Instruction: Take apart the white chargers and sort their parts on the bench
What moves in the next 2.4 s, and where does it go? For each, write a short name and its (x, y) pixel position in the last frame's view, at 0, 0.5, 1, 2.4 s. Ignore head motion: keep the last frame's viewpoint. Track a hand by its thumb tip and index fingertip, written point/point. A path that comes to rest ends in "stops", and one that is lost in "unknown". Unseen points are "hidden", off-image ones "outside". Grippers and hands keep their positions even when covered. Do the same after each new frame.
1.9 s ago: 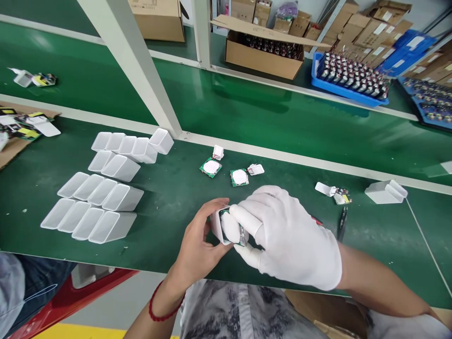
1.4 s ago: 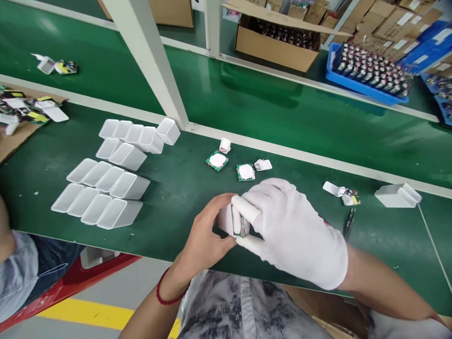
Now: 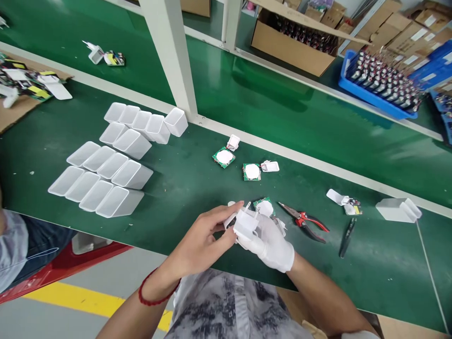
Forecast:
white charger shell: (241, 233) (220, 243) (207, 245) (252, 221)
circuit board with white plug cap: (245, 223) (221, 231) (211, 226) (250, 190)
left hand: (237, 227)/(246, 203) (216, 234)/(227, 208) (208, 226)/(220, 205) (254, 230)/(251, 197)
right hand: (235, 235)/(230, 225) (224, 235)/(218, 236) (212, 230)/(203, 223) (265, 201)/(248, 197)

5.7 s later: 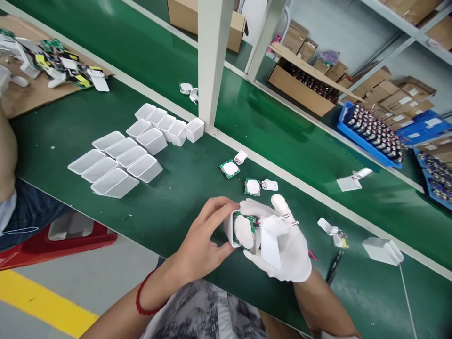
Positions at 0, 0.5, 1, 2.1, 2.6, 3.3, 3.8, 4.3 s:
white charger shell: (236, 229) (237, 221) (232, 216) (225, 218) (237, 218) (248, 218) (262, 213) (285, 207)
circuit board with white plug cap: (247, 231) hidden hidden (229, 224) (241, 226) (249, 223) (284, 213) (304, 195)
left hand: (238, 234)/(244, 210) (236, 230)/(246, 205) (235, 232)/(244, 207) (220, 221)/(229, 205) (223, 223)/(230, 205) (224, 216)/(228, 201) (246, 225)/(243, 195) (248, 237)/(255, 228)

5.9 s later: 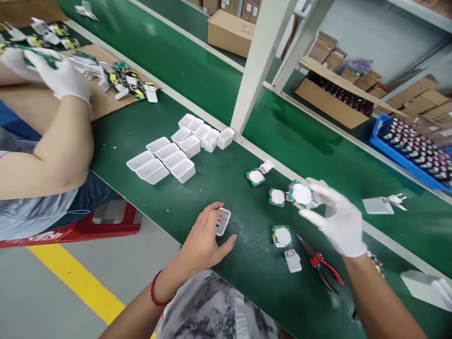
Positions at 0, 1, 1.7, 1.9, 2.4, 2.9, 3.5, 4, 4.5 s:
white charger shell: (222, 222) (240, 236) (254, 226) (261, 228) (262, 231) (261, 231) (261, 230) (269, 231) (273, 237)
circuit board with white plug cap: hidden (302, 225) (295, 230) (299, 233) (293, 232) (288, 230) (283, 229) (290, 223) (292, 224)
left hand: (227, 233)/(225, 220) (240, 244)/(249, 217) (254, 237)/(261, 210) (258, 238)/(270, 211) (259, 241)/(271, 214) (256, 239)/(270, 215) (255, 240)/(271, 216) (269, 245)/(272, 215) (265, 224)/(272, 214)

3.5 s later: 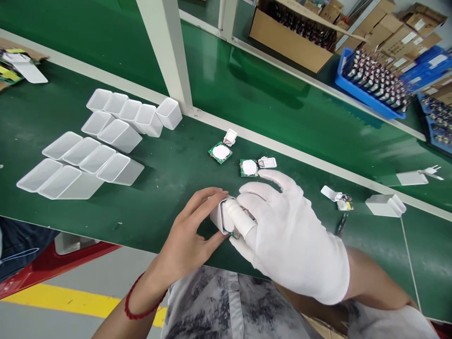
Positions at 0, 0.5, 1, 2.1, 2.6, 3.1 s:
white charger shell: (222, 217) (232, 214) (239, 218) (234, 220) (281, 223) (322, 220)
circuit board with white plug cap: (231, 218) (242, 207) (245, 205) (238, 204) (286, 212) (329, 221)
left hand: (223, 226)/(232, 196) (238, 227)/(234, 194) (230, 206)/(237, 192) (225, 204)/(238, 192) (249, 209)/(253, 194) unknown
right hand: (236, 222)/(231, 209) (233, 216)/(224, 191) (235, 213)/(222, 194) (236, 216)/(227, 199) (269, 216)/(242, 192) (288, 223)/(261, 207)

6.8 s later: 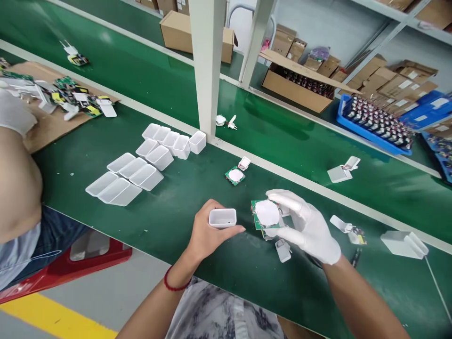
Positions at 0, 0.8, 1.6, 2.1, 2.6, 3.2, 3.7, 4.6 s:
white charger shell: (222, 218) (247, 236) (246, 229) (245, 227) (250, 226) (260, 237) (260, 235) (261, 223)
circuit board with white plug cap: (266, 214) (260, 240) (256, 232) (255, 228) (257, 220) (265, 227) (258, 225) (258, 219)
left hand: (244, 226)/(227, 216) (255, 248)/(254, 217) (253, 240)/(253, 214) (250, 235)/(253, 212) (260, 237)/(250, 208) (249, 235)/(252, 211) (250, 230)/(256, 213) (252, 223)/(260, 205)
right hand: (272, 228)/(268, 197) (272, 251)/(269, 241) (266, 239)/(261, 231) (261, 235)/(256, 226) unknown

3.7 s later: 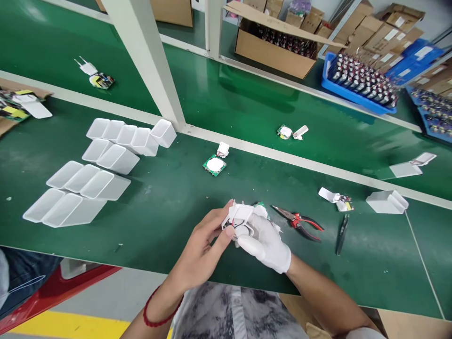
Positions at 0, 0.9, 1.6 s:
white charger shell: (241, 231) (243, 217) (249, 222)
circuit board with white plug cap: (240, 218) (240, 211) (246, 210)
left hand: (231, 226)/(238, 205) (234, 217)/(242, 195) (239, 216)/(243, 198)
right hand: (239, 239)/(224, 212) (243, 222)/(231, 200) (251, 227)/(241, 204)

